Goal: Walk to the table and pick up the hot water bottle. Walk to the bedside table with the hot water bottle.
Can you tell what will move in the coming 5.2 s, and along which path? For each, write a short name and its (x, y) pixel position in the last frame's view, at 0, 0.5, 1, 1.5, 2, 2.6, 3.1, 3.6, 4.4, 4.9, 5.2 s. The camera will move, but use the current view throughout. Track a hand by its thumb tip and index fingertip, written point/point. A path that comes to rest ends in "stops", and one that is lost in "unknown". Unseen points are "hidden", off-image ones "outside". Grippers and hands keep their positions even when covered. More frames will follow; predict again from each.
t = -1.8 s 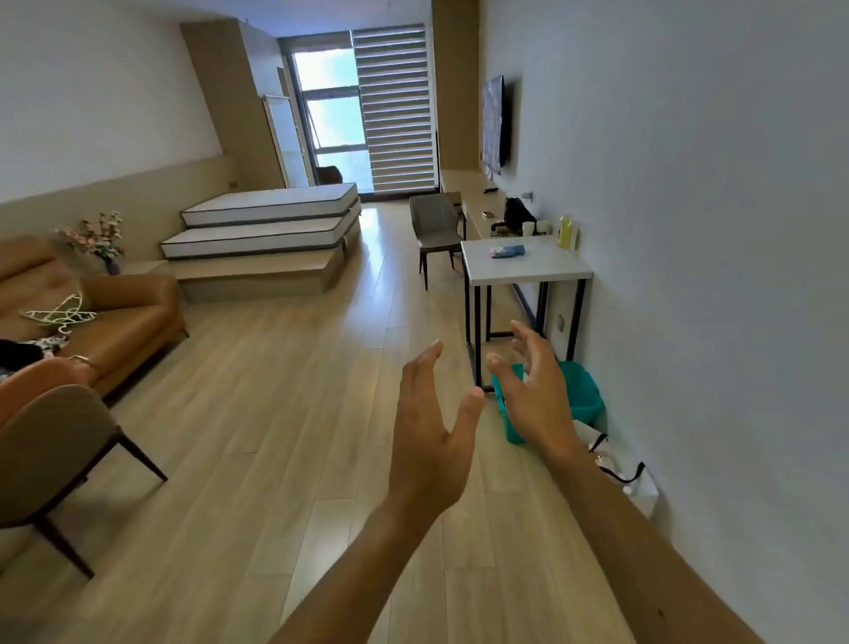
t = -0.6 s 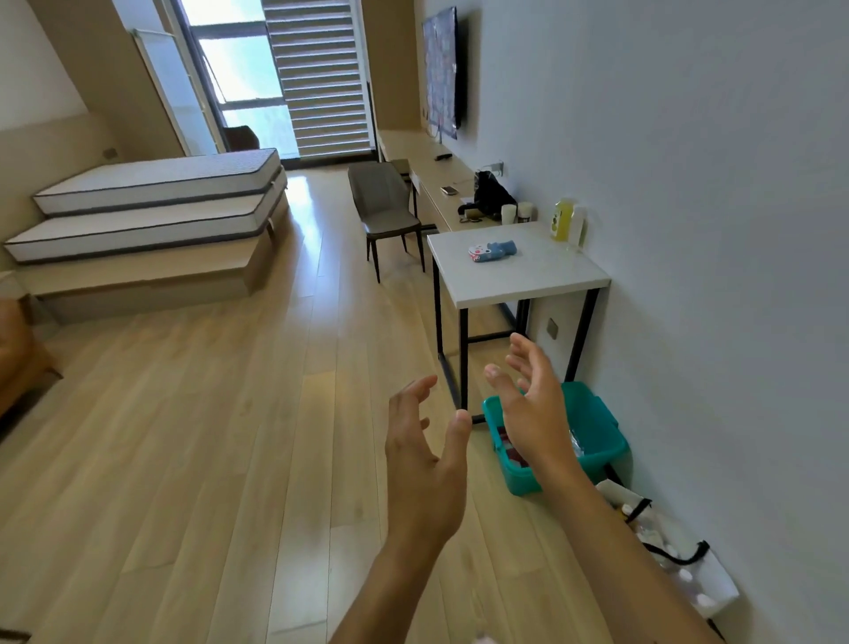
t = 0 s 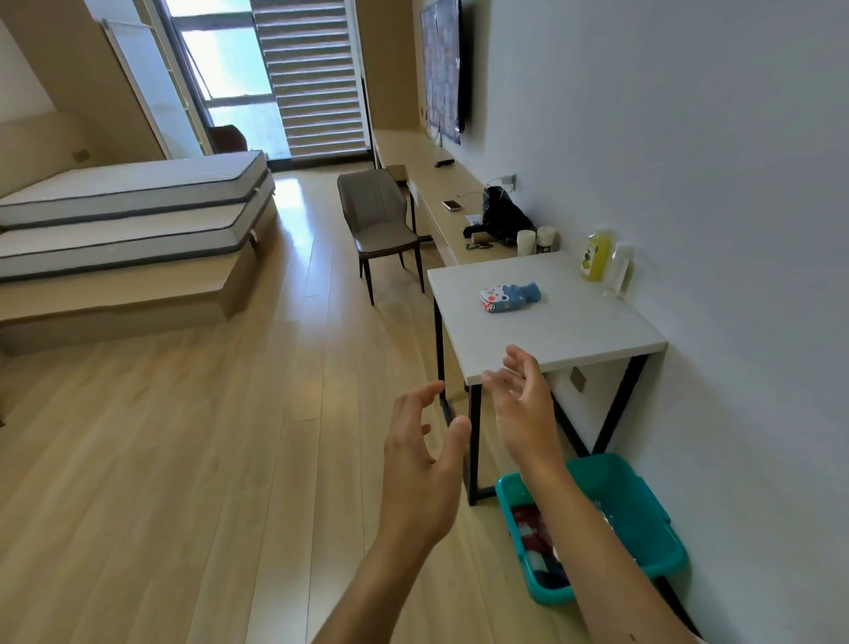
blue hot water bottle with bear print: (509, 297) (509, 297) (509, 297) (507, 296) (501, 288) (388, 215) (327, 197) (298, 167) (290, 143) (289, 128) (290, 126)
left hand: (461, 416)/(447, 381) (432, 277)/(430, 265) (438, 244)/(440, 240) (443, 228)/(446, 224) (427, 219)/(431, 217) (344, 195)/(346, 192) (297, 188)/(298, 187) (269, 160)/(270, 158) (270, 133)/(270, 132) (272, 121)/(272, 119) (274, 119)/(274, 119)
right hand: (486, 368)/(509, 344) (459, 289)/(477, 283) (484, 288)/(500, 295) (488, 291)/(515, 303) (488, 281)/(499, 288) (388, 204)/(389, 204) (328, 185)/(329, 186) (298, 157)/(300, 157) (289, 134)/(291, 134) (288, 120)/(290, 120) (287, 118)/(289, 118)

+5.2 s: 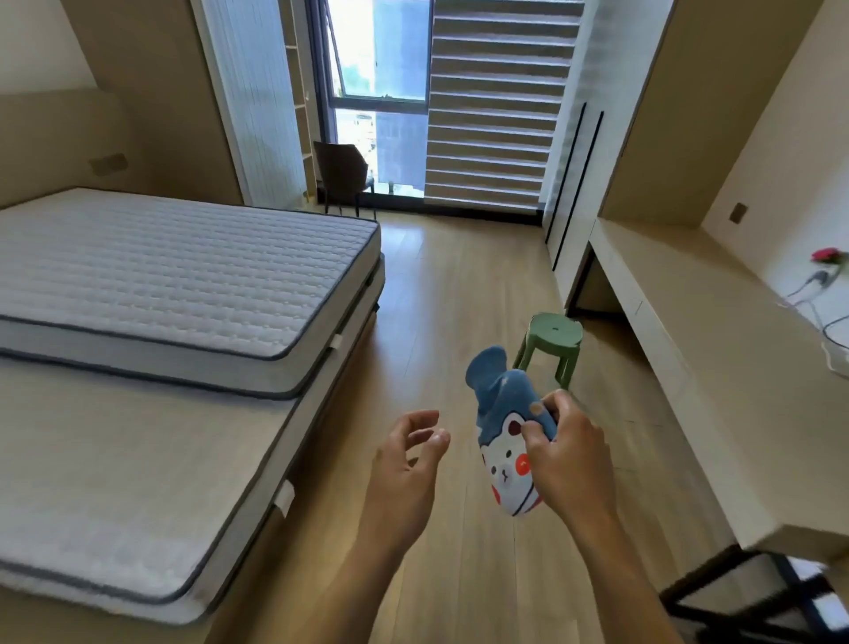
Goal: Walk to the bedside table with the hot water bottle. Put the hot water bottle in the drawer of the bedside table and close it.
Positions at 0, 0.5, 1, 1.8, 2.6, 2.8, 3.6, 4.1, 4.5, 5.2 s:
blue hot water bottle with bear print: (511, 430) (501, 266) (499, 198) (465, 160) (407, 126) (390, 121) (299, 121) (239, 128) (204, 148) (180, 198)
left hand: (442, 428)/(441, 412) (470, 262)/(469, 257) (471, 191)/(471, 187) (451, 155)/(451, 153) (396, 126)/(395, 126) (381, 120)/(380, 122) (294, 122)/(291, 122) (236, 125)/(232, 126) (203, 137)/(200, 139) (192, 193)/(190, 196)
right hand: (521, 413)/(532, 411) (508, 259)/(514, 257) (505, 194)/(508, 193) (468, 157)/(471, 157) (410, 126)/(411, 125) (392, 121)/(393, 120) (298, 122)/(299, 122) (239, 128)/(241, 128) (206, 147)/(203, 148) (181, 195)/(176, 198)

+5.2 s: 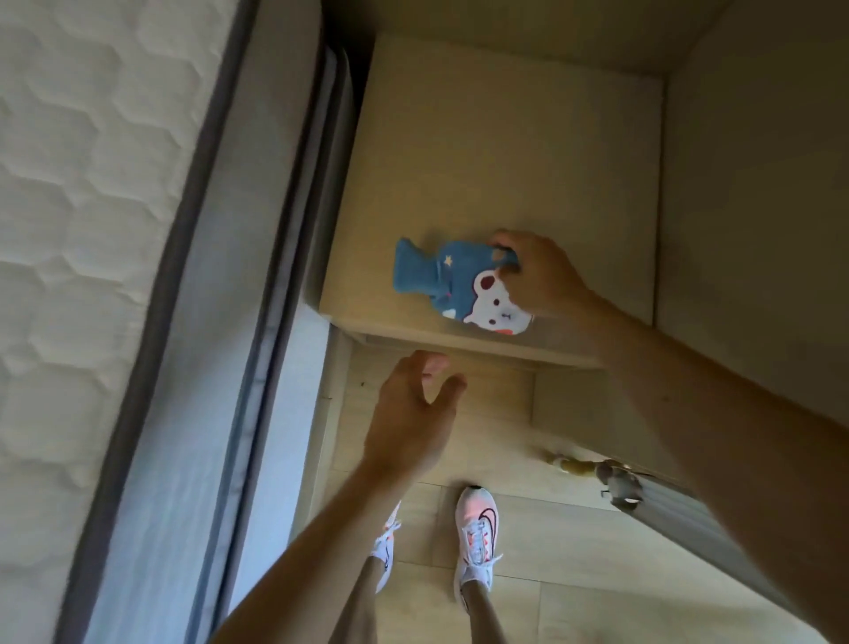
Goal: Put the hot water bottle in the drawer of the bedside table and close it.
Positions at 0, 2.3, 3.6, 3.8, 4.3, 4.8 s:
blue hot water bottle with bear print: (467, 284) (464, 280) (435, 410) (436, 391) (436, 373) (435, 377)
wooden bedside table drawer: (464, 348) (467, 431) (471, 438) stops
left hand: (457, 375)/(451, 359) (466, 385)/(441, 322) (414, 417)/(409, 387) (413, 388)/(416, 382) (414, 378)/(410, 384) (405, 458)/(383, 444)
right hand: (509, 266)/(488, 250) (478, 450)/(461, 448) (458, 424)/(465, 409) (457, 395)/(462, 391) (453, 384)/(468, 372) (465, 486)/(500, 460)

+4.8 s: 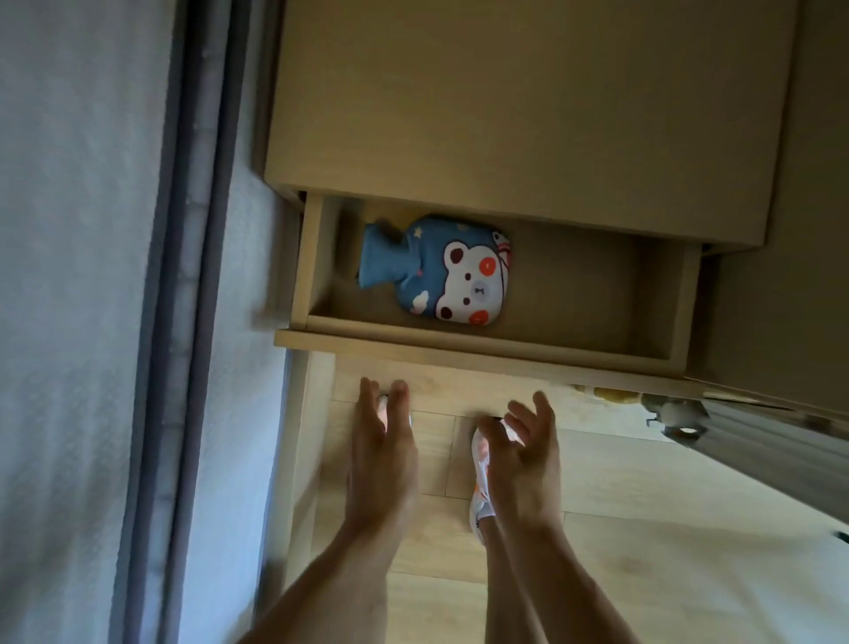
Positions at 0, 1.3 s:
wooden bedside table drawer: (494, 343) (511, 227)
left hand: (399, 381)/(372, 365) (395, 209)/(387, 203)
right hand: (484, 417)/(531, 383) (508, 248)/(563, 229)

